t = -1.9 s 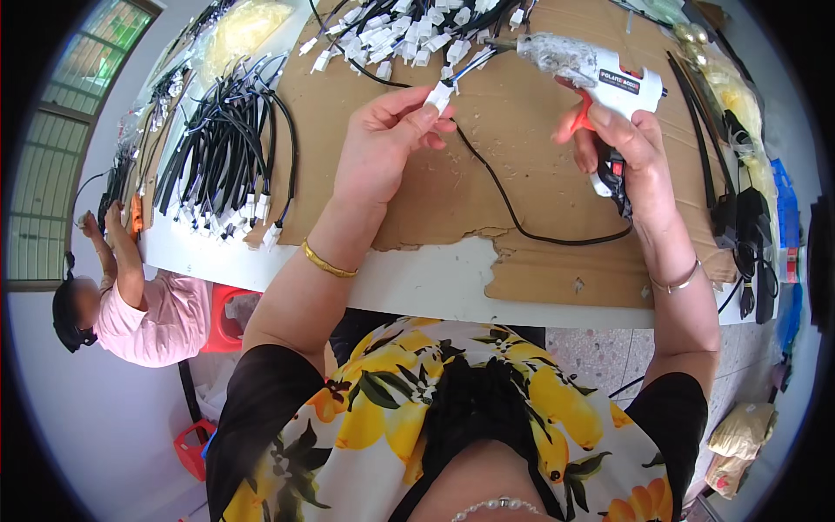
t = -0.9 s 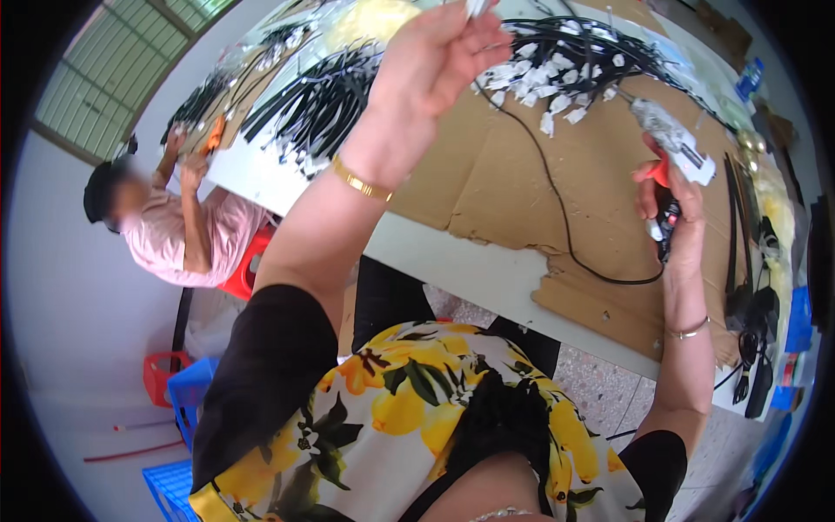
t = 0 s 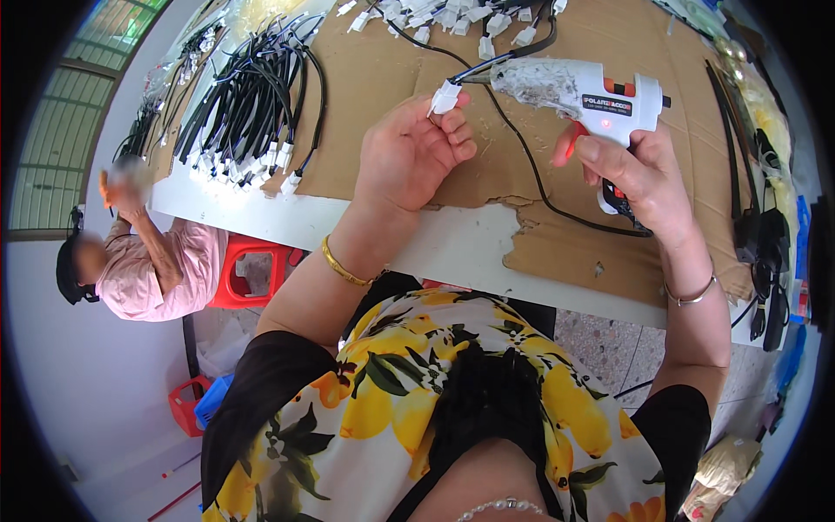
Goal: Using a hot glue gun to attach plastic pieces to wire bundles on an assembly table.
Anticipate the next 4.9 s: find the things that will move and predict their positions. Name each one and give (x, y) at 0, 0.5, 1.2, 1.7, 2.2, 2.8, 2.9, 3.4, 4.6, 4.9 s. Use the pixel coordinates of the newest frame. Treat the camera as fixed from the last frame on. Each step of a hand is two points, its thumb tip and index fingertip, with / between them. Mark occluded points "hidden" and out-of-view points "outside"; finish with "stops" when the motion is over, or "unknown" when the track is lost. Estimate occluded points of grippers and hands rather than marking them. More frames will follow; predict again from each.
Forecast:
white hot glue gun: (594, 99) (591, 105) (587, 107) (587, 105) (589, 103) (586, 105) (585, 105) (585, 105) (589, 100) (619, 78)
left hand: (425, 97)/(463, 99) (433, 100)/(473, 105) (435, 101)/(475, 107) (433, 100)/(471, 105) (431, 99)/(468, 104) (429, 97)/(467, 104) (429, 97)/(467, 104) (433, 98)/(469, 104) (441, 95)/(469, 91) (436, 92)/(443, 74)
right hand: (584, 142)/(572, 136) (583, 148)/(575, 141) (584, 151)/(575, 141) (585, 149)/(577, 142) (580, 148)/(579, 143) (575, 154)/(577, 142) (576, 152)/(575, 141) (575, 153)/(571, 136) (582, 143)/(575, 141) (607, 125)/(591, 119)

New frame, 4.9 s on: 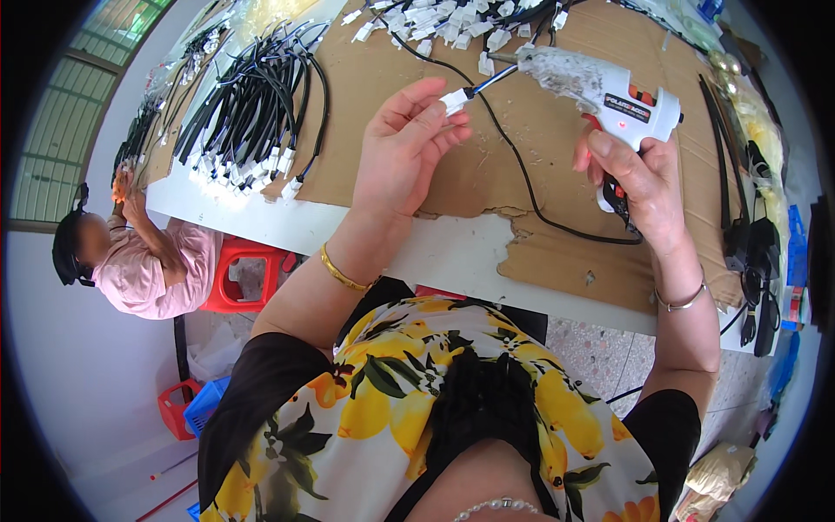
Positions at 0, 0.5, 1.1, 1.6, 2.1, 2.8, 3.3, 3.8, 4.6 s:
white hot glue gun: (611, 94) (656, 77) (636, 75) (620, 74) (624, 83) (614, 75) (636, 77) (637, 74) (634, 95)
black cable with white connector: (511, 70) hidden hidden (289, 106) hidden hidden hidden hidden hidden
black cable with white connector: hidden hidden hidden hidden hidden hidden outside (502, 18) (559, 29)
left hand: (436, 104)/(444, 87) outside (178, 90)/(182, 82) (266, 165)/(267, 160) (284, 108)/(279, 97) (357, 2)/(352, 6) outside (465, 21)/(473, 16) (496, 107)/(511, 81)
right hand: (598, 138)/(583, 132) (656, 104)/(618, 67) unknown

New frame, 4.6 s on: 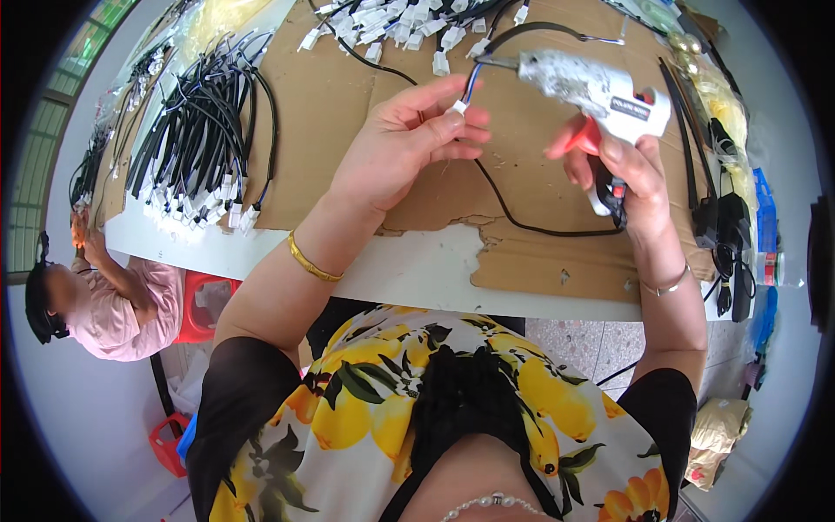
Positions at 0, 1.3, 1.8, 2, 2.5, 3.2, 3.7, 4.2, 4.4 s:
white hot glue gun: (608, 98) (586, 134) stops
black cable with white connector: (524, 27) (514, 28) (506, 24) (505, 23) (507, 24) (526, 46) stops
left hand: (458, 114)/(472, 84) (453, 117)/(465, 93) (456, 120)/(461, 95) (457, 119)/(460, 97) (459, 118)/(456, 97) (456, 117)/(440, 93) (455, 114)/(444, 95) (455, 110)/(452, 99) (453, 108)/(450, 99)
right hand: (613, 136)/(568, 118) (570, 171)/(560, 147) (569, 173)/(567, 162) (572, 178)/(568, 157) (573, 179)/(569, 154) stops

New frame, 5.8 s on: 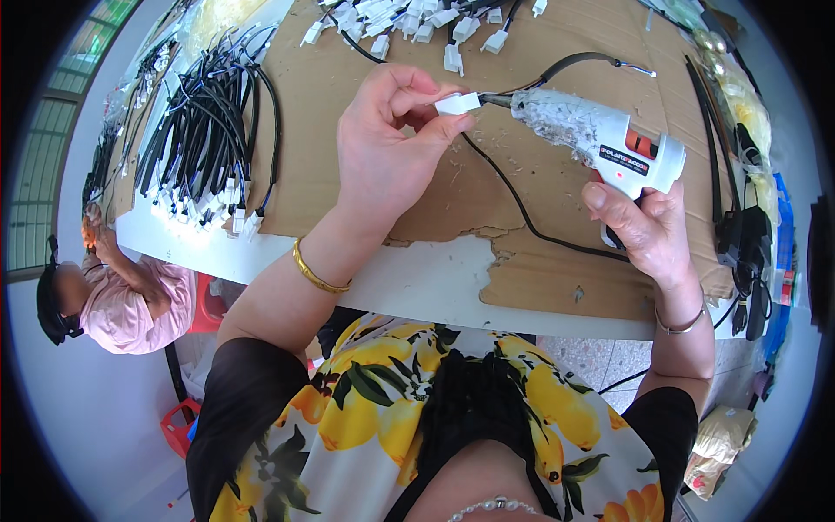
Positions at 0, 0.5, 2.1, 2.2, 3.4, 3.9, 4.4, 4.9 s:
black cable with white connector: (558, 65) (557, 78) (570, 99) (571, 99) (563, 74) (555, 50) stops
left hand: (456, 117)/(435, 90) (456, 117)/(433, 89) (452, 116)/(429, 93) (452, 116)/(428, 93) (464, 119)/(432, 95) (460, 108)/(440, 93) (455, 98)/(450, 92) (448, 96)/(454, 94)
right hand: (587, 196)/(591, 164) (583, 197)/(582, 157) (576, 214)/(580, 176) (576, 213)/(580, 176) (589, 190)/(595, 162) stops

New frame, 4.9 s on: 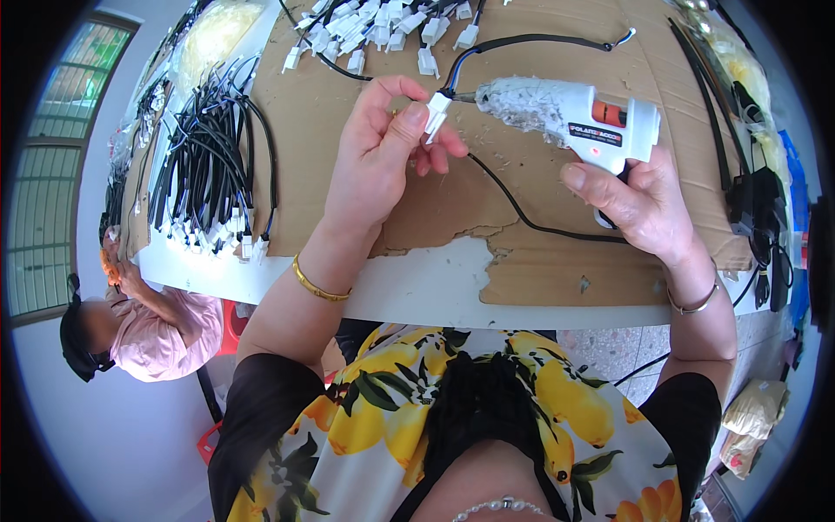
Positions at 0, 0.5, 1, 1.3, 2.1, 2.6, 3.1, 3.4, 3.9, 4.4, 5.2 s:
black cable with white connector: (519, 38) (529, 51) (531, 45) (530, 41) (535, 39) (538, 39) (536, 37) (535, 37) (533, 34) (535, 34) (546, 56)
left hand: (420, 103)/(427, 99) (412, 104)/(426, 96) (410, 106)/(424, 94) (412, 107)/(423, 95) (415, 107)/(423, 90) (427, 112)/(424, 97) (428, 115)/(422, 96) (428, 116)/(422, 95) (427, 114)/(420, 94) (429, 115)/(407, 94) (434, 121)/(404, 102)

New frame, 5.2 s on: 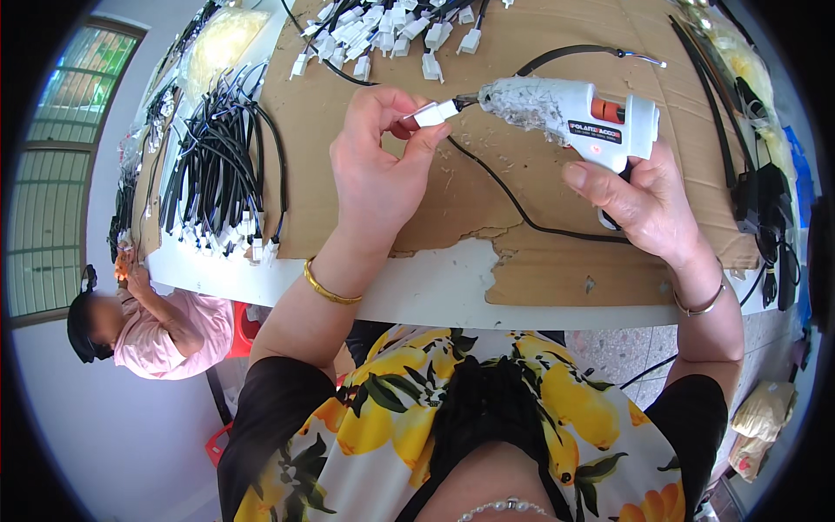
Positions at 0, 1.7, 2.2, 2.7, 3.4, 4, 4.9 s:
white hot glue gun: (581, 117) (603, 62) (601, 58) (603, 61) (594, 67) (606, 68) (598, 115)
black cable with white connector: (545, 57) outside hidden hidden hidden hidden hidden
left hand: (439, 124)/(408, 106) outside (112, 137)/(119, 133) (209, 212)/(191, 201) (333, 38)/(325, 42) (373, 14)/(372, 7) (444, 124)/(439, 98)
right hand: (570, 178)/(562, 143) (617, 98)/(575, 68) (620, 92)/(579, 65) (614, 93)/(576, 72) (593, 91)/(568, 84) (614, 103)/(575, 88) (595, 165)/(577, 124)

